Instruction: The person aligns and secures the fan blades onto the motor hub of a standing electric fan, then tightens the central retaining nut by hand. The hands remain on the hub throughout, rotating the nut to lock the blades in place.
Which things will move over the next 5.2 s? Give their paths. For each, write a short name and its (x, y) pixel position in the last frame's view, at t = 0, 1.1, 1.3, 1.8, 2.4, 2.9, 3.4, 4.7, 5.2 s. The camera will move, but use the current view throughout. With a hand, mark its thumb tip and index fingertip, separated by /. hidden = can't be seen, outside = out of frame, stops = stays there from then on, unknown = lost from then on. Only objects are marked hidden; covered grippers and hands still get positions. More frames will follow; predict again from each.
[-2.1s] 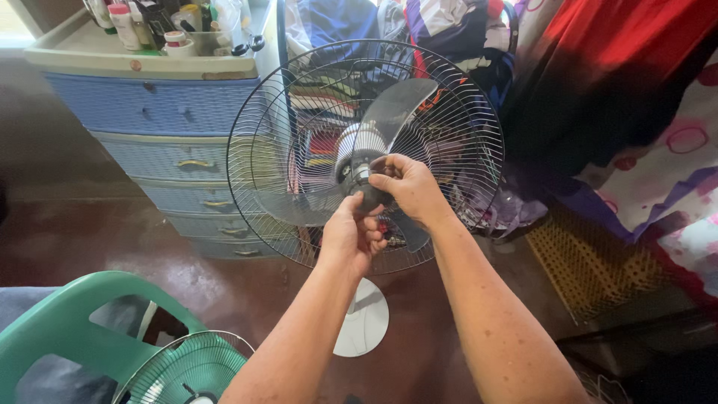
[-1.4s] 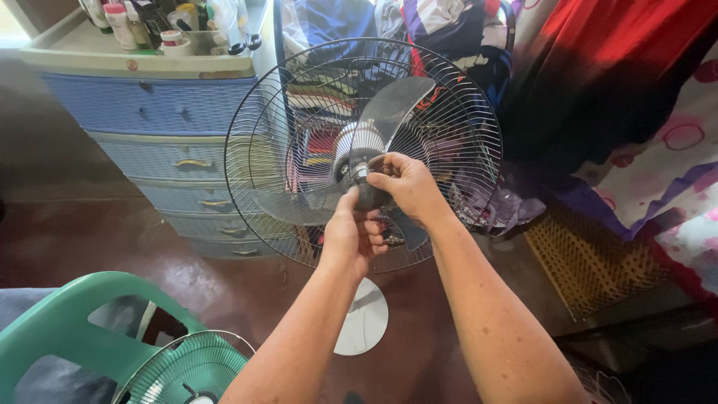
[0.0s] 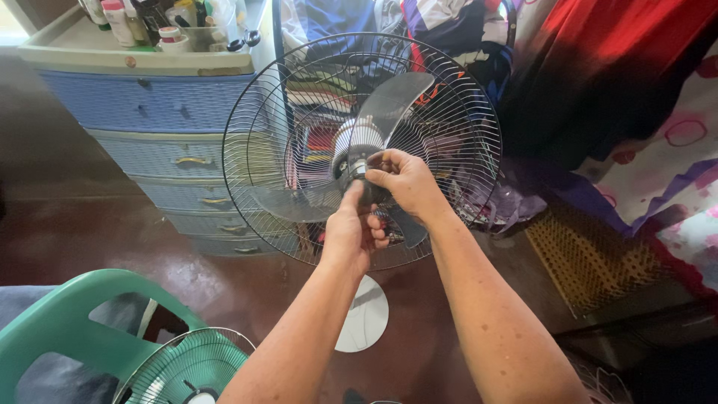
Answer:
left hand: (355, 185)/(373, 206) (352, 188)/(375, 203) (350, 187)/(373, 207) (355, 189)/(377, 203) (351, 193)/(375, 205) (354, 185)/(376, 206) (357, 184)/(363, 198) (364, 188)/(354, 193) (371, 197)/(352, 188)

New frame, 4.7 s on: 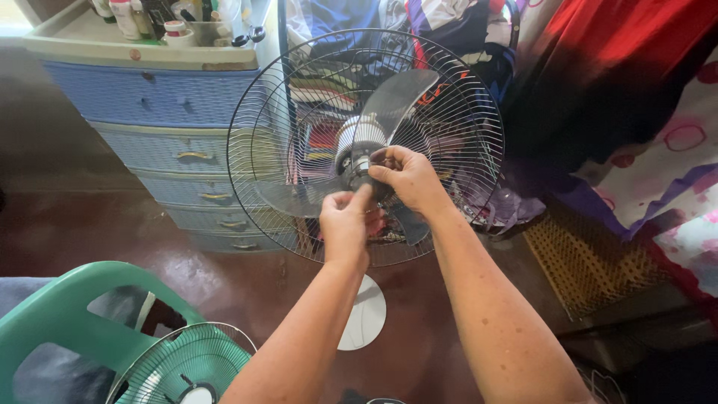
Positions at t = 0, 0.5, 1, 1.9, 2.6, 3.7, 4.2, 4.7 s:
left hand: (366, 185)/(356, 190) (372, 194)/(354, 184) (372, 198)/(370, 181) (374, 195)/(362, 178) (377, 197)/(360, 175) (378, 194)/(354, 173) (379, 199)/(360, 171) (372, 197)/(364, 168)

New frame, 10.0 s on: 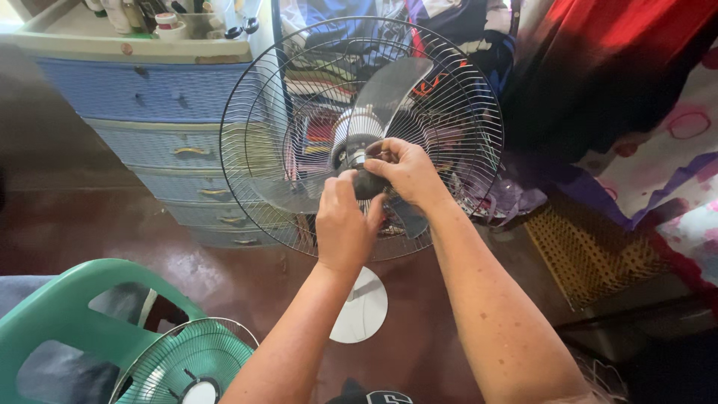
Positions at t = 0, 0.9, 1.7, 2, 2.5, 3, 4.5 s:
left hand: (379, 199)/(354, 174) (374, 191)/(354, 180) (375, 193)/(354, 184) (378, 192)/(355, 179) (375, 188)/(353, 184) (373, 192)/(354, 182) (358, 155)/(356, 155)
right hand: (368, 165)/(367, 155) (368, 165)/(367, 155) (366, 166)/(366, 154) (367, 164)/(367, 154) (367, 165)/(366, 155) (374, 172)/(382, 142) (364, 197)/(362, 178)

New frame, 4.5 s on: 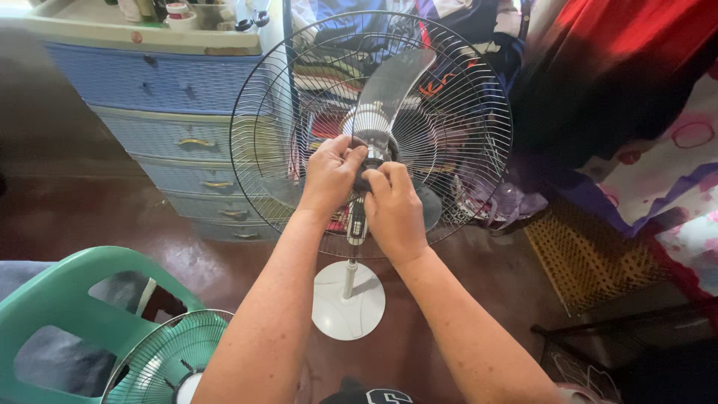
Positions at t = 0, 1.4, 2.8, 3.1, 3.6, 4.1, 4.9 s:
right hand: (369, 193)/(367, 174) (368, 192)/(372, 171) (386, 176)/(369, 178) (385, 178)/(372, 178) (389, 179)/(373, 181) (392, 181)/(378, 181) (377, 198)/(380, 177)

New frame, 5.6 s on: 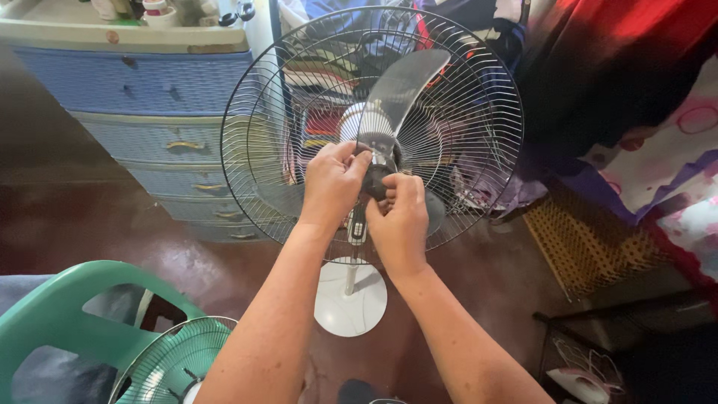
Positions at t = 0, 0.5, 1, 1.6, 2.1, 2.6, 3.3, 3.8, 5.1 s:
right hand: (371, 199)/(385, 181) (367, 195)/(381, 186) (375, 188)/(389, 185) (381, 186)/(380, 192) (377, 187)/(385, 190) (371, 197)/(386, 187) (370, 203)/(377, 181) (372, 201)/(376, 180) (365, 198)/(380, 182)

